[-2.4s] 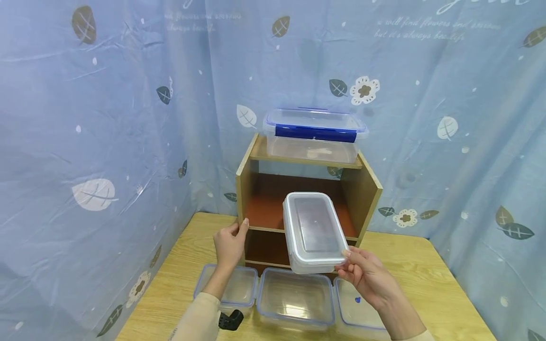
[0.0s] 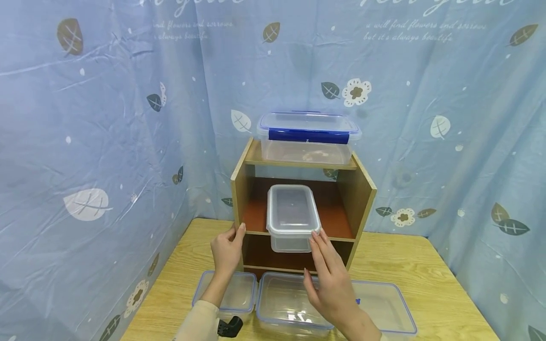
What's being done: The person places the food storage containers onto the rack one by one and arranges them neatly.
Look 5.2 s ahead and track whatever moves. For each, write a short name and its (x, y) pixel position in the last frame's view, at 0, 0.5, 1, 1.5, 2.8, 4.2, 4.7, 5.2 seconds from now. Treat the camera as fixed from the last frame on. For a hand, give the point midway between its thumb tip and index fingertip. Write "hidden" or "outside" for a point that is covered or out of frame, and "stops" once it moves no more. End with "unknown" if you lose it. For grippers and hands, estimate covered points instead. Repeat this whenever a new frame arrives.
clear food container with white-rimmed lid: (293, 215) (287, 211) (282, 206) (276, 200) (268, 190) stops
right hand: (311, 255) (303, 252) (296, 246) (289, 237) (279, 221) (277, 214) (279, 214) (286, 213)

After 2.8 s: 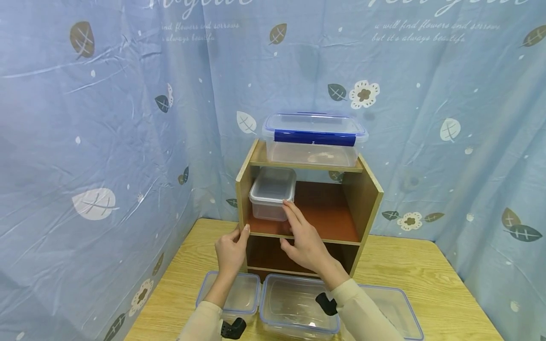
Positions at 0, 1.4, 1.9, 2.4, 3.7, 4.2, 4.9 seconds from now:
right hand: (284, 223) (282, 216) (284, 216) (291, 216) (320, 223) (334, 232) (344, 243)

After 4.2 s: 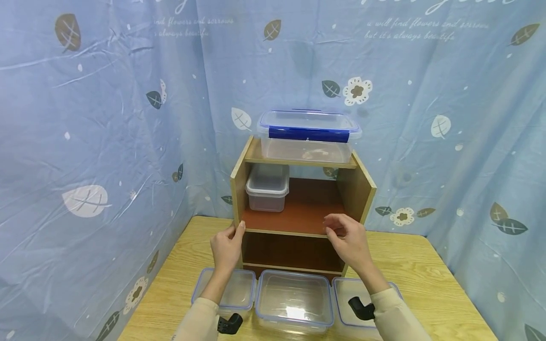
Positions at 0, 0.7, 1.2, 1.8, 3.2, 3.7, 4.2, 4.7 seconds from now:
right hand: (328, 227) (338, 237) (344, 244) (351, 260) (368, 276) (372, 277) (378, 281) (385, 286)

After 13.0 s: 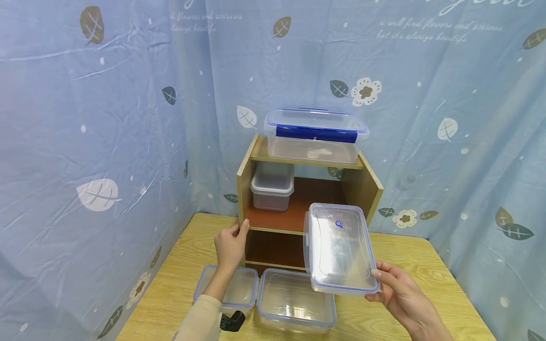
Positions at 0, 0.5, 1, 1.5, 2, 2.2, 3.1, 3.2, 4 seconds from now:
clear blue-rimmed food container with blue lid valve: (340, 248) (338, 236) (337, 228) (335, 221) (335, 217) (335, 217) (336, 217) (336, 217) (335, 213)
right hand: (373, 271) (372, 258) (372, 246) (371, 237) (372, 233) (371, 235) (339, 258) (335, 259) (325, 252)

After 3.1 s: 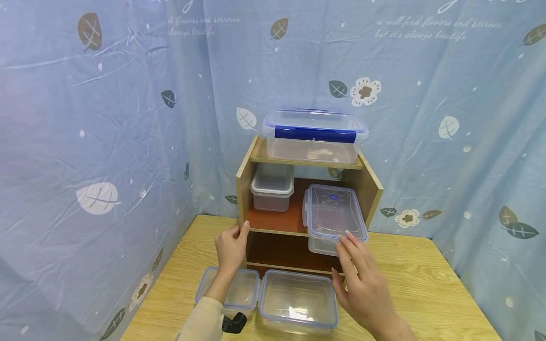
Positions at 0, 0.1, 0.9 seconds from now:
right hand: (338, 259) (334, 260) (324, 253)

